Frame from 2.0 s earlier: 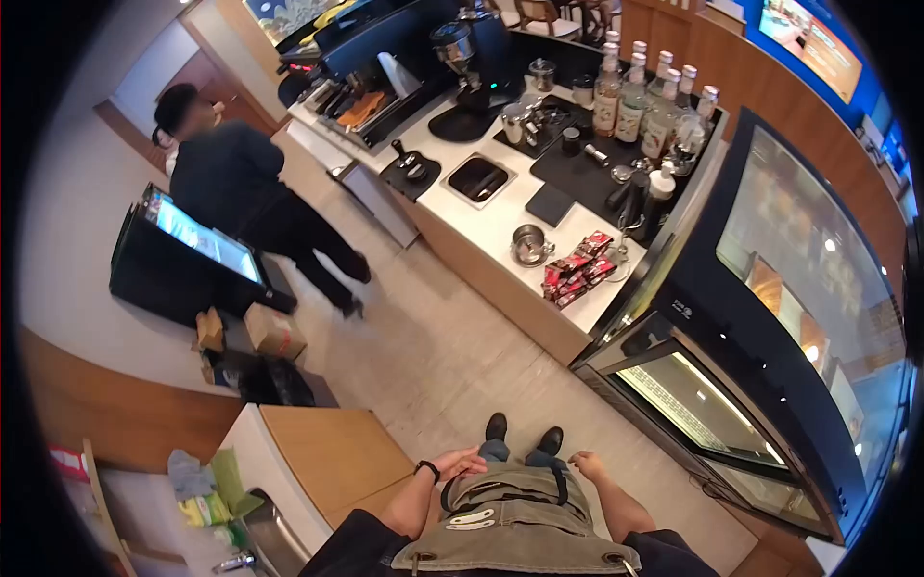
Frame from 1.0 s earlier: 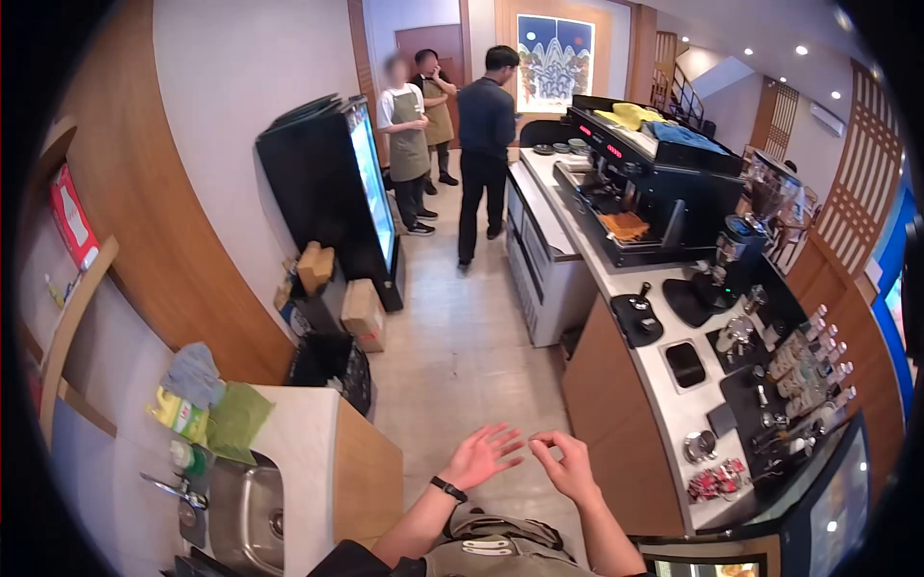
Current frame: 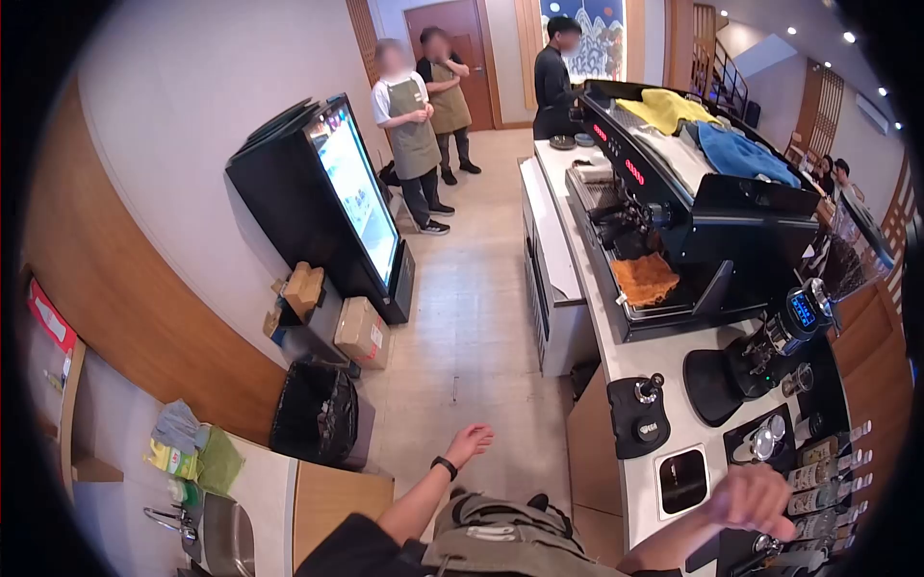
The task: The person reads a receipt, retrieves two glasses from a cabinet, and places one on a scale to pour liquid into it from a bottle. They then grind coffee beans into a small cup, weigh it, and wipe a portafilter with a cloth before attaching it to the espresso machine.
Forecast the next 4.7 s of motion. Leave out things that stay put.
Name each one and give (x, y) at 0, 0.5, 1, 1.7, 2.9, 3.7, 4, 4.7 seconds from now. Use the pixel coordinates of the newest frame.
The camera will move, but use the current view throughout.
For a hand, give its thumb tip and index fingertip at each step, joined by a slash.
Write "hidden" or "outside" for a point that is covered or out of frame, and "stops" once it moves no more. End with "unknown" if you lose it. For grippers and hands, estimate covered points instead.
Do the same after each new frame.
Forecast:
left hand: (487, 428)/(489, 428) (473, 438)/(463, 443) (485, 361)/(483, 361) (522, 195)/(564, 221) (628, 538)/(620, 534) (629, 534)/(627, 535) (632, 522)/(631, 523) (695, 560)/(693, 563)
right hand: (793, 527)/(757, 527) (770, 494)/(755, 460) (546, 329)/(547, 326) (551, 224)/(514, 246) (617, 564)/(612, 565) outside outside outside

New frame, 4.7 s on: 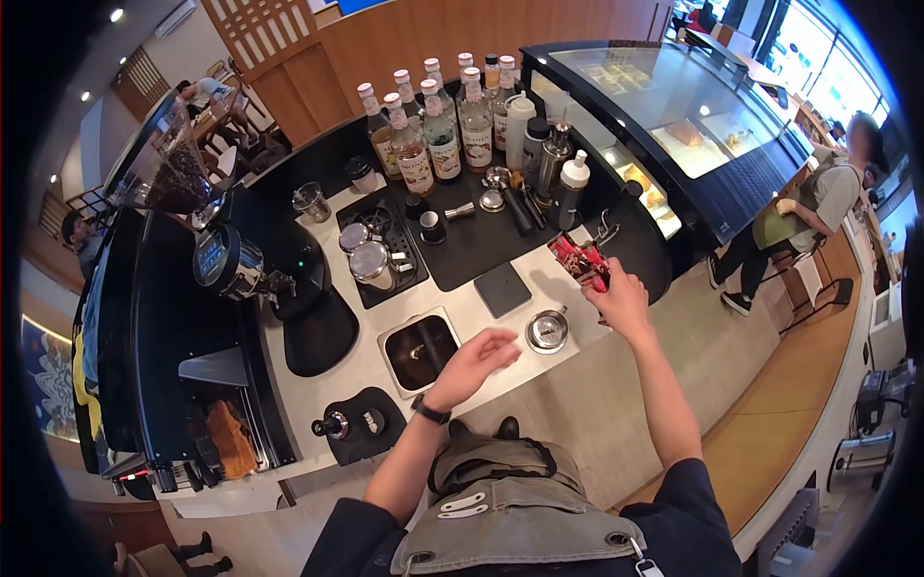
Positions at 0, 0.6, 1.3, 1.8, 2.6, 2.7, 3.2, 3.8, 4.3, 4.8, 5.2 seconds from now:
bunch of red sachets: (580, 261) (455, 218) (432, 193) (453, 192) stops
steel phin coffee filter: (547, 332) (547, 332) (547, 332) (547, 332) (544, 287) (530, 257) (484, 220) stops
small steel jigger: (459, 211) (459, 211) (459, 211) (459, 211) (459, 211) (469, 234) (442, 244) stops
white paper receipt: hidden hidden hidden hidden hidden hidden hidden (782, 229) (781, 298) (728, 326) (619, 322)
left hand: (509, 347)/(515, 335) (463, 237)/(466, 230) (450, 355)/(453, 344) (481, 330)/(482, 322) (487, 266)/(491, 252) (471, 248)/(475, 224) (453, 248)/(436, 235) (499, 305)/(489, 276) (771, 297)/(760, 281) (718, 327)/(708, 305) (604, 310)/(596, 304)
right hand: (586, 290)/(604, 272) (473, 239)/(476, 224) (458, 191)/(445, 174) (541, 277)/(542, 270) (569, 291)/(563, 286) (553, 265)/(548, 261) (496, 230)/(494, 227) (645, 318)/(634, 316) (789, 305)/(778, 290) (717, 343)/(715, 331) (623, 335)/(626, 334)

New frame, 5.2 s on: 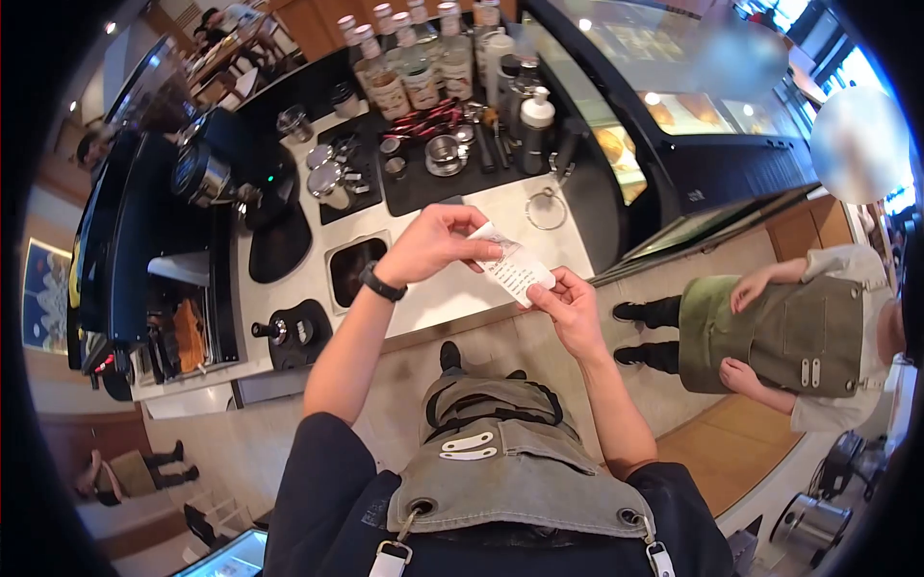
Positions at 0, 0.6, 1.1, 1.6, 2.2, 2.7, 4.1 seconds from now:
white paper receipt: (513, 265) (405, 216) (384, 215) (394, 221) (480, 214) (479, 197) (488, 201)
black square scale: (450, 206) (450, 206) (450, 206) (450, 206) (434, 228) stops
left hand: (498, 248)/(495, 242) (403, 197)/(402, 186) (384, 188)/(399, 189) (403, 198)/(421, 195) (434, 256)/(428, 202) (461, 194)/(466, 184) (483, 194)/(473, 185)
right hand: (532, 287)/(538, 287) (439, 250)/(447, 253) (425, 247)/(431, 248) (419, 234)/(427, 227) (489, 223)/(490, 205) (492, 225)/(481, 209) (490, 215)/(503, 192)

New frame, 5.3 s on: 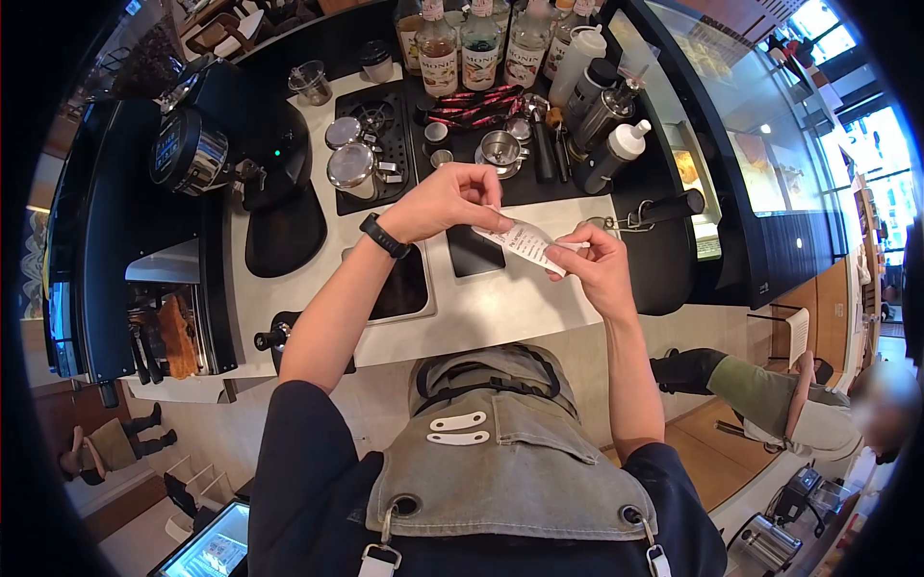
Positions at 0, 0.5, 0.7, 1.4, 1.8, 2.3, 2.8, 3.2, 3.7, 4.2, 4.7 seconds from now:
white paper receipt: (528, 242) (538, 250) (540, 251) (546, 238) (543, 219) (551, 222) (551, 222) (551, 222) (551, 222) hidden hidden
wooden cabinet door: hidden hidden hidden hidden hidden hidden (667, 479) (667, 479) (667, 479) (667, 479) (744, 491)
left hand: (505, 224)/(493, 211) (513, 223)/(534, 224) (528, 217)/(534, 214) (520, 205)/(522, 192) (520, 201)/(515, 198) (510, 258)/(504, 248) (478, 364)/(481, 359) (481, 408)/(481, 384) (631, 453)/(640, 433) (761, 470)/(756, 471) (757, 463)/(752, 459)
right hand: (552, 252)/(557, 249) (567, 269)/(571, 268) (568, 275)/(569, 264) (544, 268)/(553, 243) (544, 246)/(550, 223) (590, 306)/(589, 298) (583, 350)/(579, 369) (535, 391)/(532, 385) (628, 439)/(631, 430) (718, 486)/(717, 483) (750, 467)/(749, 481)

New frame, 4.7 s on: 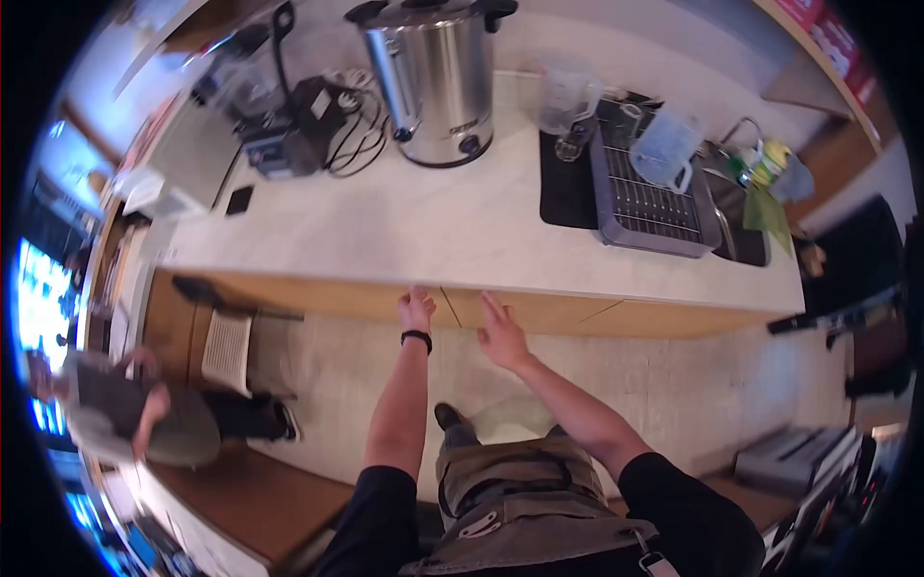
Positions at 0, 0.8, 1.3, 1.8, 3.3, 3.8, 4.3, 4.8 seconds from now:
wooden cabinet door: (372, 301) (324, 356) (314, 351) (305, 347) stops
wooden cabinet door: (531, 312) (566, 382) (611, 387) (598, 370) stops
clear faceted drinking glass: hidden hidden hidden hidden (364, 245) (369, 317) (357, 343) (338, 347)
clear faceted drinking glass: hidden hidden hidden hidden (464, 242) (440, 326) (399, 386) (364, 426)
left hand: (414, 285)/(416, 289) (317, 412)/(302, 397) (281, 375)/(268, 359) (366, 309)/(366, 304) (372, 243)/(357, 233) (364, 334)/(373, 324) (350, 363)/(370, 349) (344, 376)/(379, 362)
right hand: (482, 332)/(484, 298) (543, 452)/(552, 439) (634, 427)/(648, 423) (471, 331)/(467, 330) (464, 236)/(467, 226) (438, 352)/(434, 322) (387, 396)/(392, 361) (445, 431)/(469, 388)

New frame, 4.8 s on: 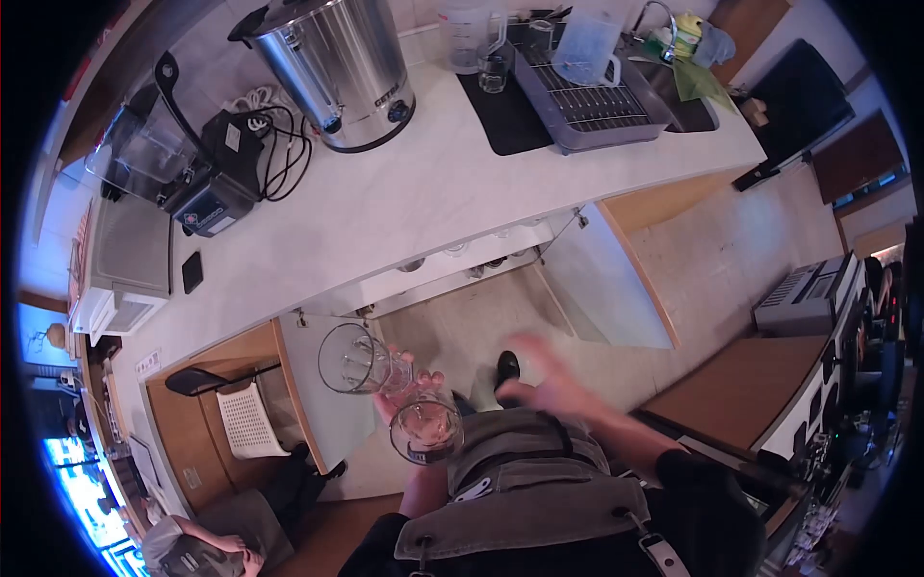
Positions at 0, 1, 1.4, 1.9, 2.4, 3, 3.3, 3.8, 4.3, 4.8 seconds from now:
wooden cabinet door: (321, 387) (321, 387) (321, 387) (312, 388) (337, 334) (346, 281) (254, 316) hidden hidden hidden
wooden cabinet door: (609, 281) (508, 284) (492, 272) (535, 248) (535, 248) (535, 248) (535, 248) (535, 248) (535, 248) hidden
clear faceted drinking glass: (361, 361) (258, 503) (261, 515) (250, 511) (268, 423) (299, 285) (327, 243) (636, 204) (804, 260) (860, 255)
clear faceted drinking glass: (424, 426) (312, 543) (312, 544) (302, 545) (322, 481) (321, 371) (333, 326) (604, 273) (816, 286) (849, 310)
left hand: (380, 386)/(408, 356) (256, 509)/(263, 481) (262, 519)/(267, 492) (254, 514)/(259, 485) (271, 434)/(292, 402) (294, 299)/(330, 276) (313, 254)/(357, 240) (624, 205)/(652, 217) (796, 251)/(803, 274) (857, 260)/(858, 263)
right hand: (505, 392)/(507, 339) (460, 313)/(489, 314) (437, 279)/(458, 275) (308, 451)/(316, 412) (413, 335)/(423, 310) (412, 275)/(462, 258) (409, 271)/(452, 250) (652, 302)/(672, 267) (807, 285)/(826, 284) (847, 299)/(851, 317)

